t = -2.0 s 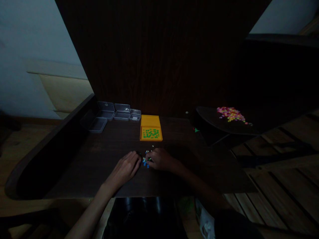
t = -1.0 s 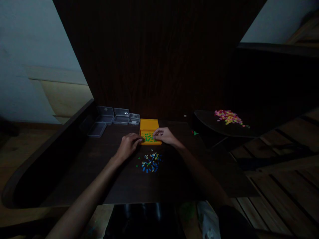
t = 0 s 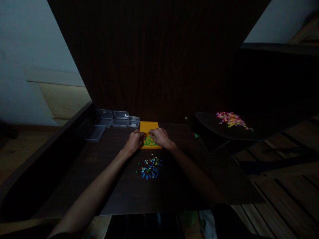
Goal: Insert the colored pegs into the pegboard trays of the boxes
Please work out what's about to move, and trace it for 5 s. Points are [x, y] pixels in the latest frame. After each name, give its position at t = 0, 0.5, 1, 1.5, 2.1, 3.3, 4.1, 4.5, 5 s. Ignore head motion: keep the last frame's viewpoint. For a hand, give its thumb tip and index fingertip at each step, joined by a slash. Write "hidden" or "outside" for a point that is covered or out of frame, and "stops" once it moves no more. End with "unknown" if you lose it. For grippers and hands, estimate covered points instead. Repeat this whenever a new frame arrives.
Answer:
left hand: [142, 138]/[146, 136] [143, 137]/[146, 135] [143, 137]/[146, 135] [144, 137]/[147, 135] [146, 138]/[147, 137] [138, 149]/[142, 149] [134, 164]/[138, 162] stops
right hand: [152, 135]/[149, 134] [153, 136]/[150, 135] [154, 135]/[151, 136] [155, 135]/[152, 135] [149, 139]/[147, 138] [154, 139]/[153, 140] stops

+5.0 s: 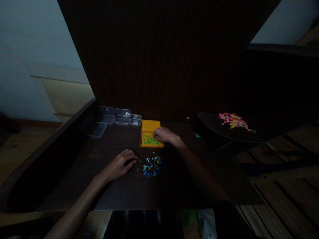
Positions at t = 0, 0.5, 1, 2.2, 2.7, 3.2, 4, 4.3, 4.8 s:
small green peg: hidden hidden hidden hidden hidden [148, 163] [150, 148] [147, 137] [145, 136]
left hand: [135, 161]/[139, 160] [136, 162]/[140, 161] [137, 162]/[140, 161] [137, 162]/[140, 162] [139, 162]/[141, 163] [139, 161]/[140, 162] [134, 167]/[137, 167] [135, 166]/[138, 165] [133, 165]/[135, 165]
right hand: [158, 137]/[156, 140] [156, 137]/[155, 139] [156, 137]/[155, 139] [157, 138]/[155, 140] [152, 166]/[151, 167] [151, 169]/[150, 168] [152, 149]/[150, 149] [149, 138]/[147, 137] [147, 137]/[145, 136]

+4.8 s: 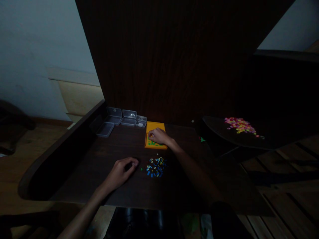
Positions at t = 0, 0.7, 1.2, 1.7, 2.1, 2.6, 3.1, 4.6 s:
small green peg: [142, 169] [142, 169] [141, 169] [150, 147] [151, 134] [151, 135] [148, 134] hidden
left hand: [137, 164]/[139, 165] [136, 151]/[136, 152] [144, 142]/[145, 144] [148, 135]/[150, 135] [146, 131]/[146, 131] [146, 133]/[147, 133] [147, 133]/[145, 132] [144, 135]/[145, 134]
right hand: [151, 138]/[149, 138] [146, 168]/[143, 167] [143, 171]/[142, 169] [151, 148]/[150, 147] [151, 136]/[150, 135] [152, 136]/[151, 136] [149, 136]/[147, 134] [153, 138]/[153, 138]

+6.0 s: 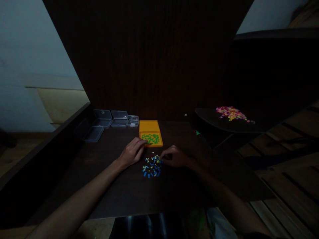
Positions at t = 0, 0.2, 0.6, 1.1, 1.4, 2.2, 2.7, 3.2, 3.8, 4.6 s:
left hand: [143, 148]/[149, 143] [151, 157]/[156, 155] [154, 160]/[157, 160] [153, 159]/[155, 162] [154, 158]/[155, 161] [146, 155]/[148, 157] [149, 155]/[149, 157] [150, 155]/[153, 154] [150, 156]/[152, 152] [152, 156]/[154, 155]

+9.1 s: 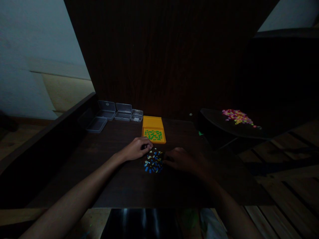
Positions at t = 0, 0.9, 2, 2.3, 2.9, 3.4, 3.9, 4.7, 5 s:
small green peg: hidden hidden hidden [162, 159] [164, 150] [160, 131] [161, 131] hidden hidden
left hand: [152, 148]/[154, 149] [152, 148]/[154, 150] [151, 148]/[153, 150] [151, 148]/[154, 150] [147, 138]/[148, 138] [144, 138]/[145, 138] stops
right hand: [164, 162]/[165, 161] [164, 161]/[163, 159] [165, 160]/[162, 160] [164, 160]/[160, 160] [164, 150]/[164, 151] [162, 130]/[161, 131] [161, 131]/[161, 132] [165, 133]/[163, 134] [166, 143]/[164, 142]

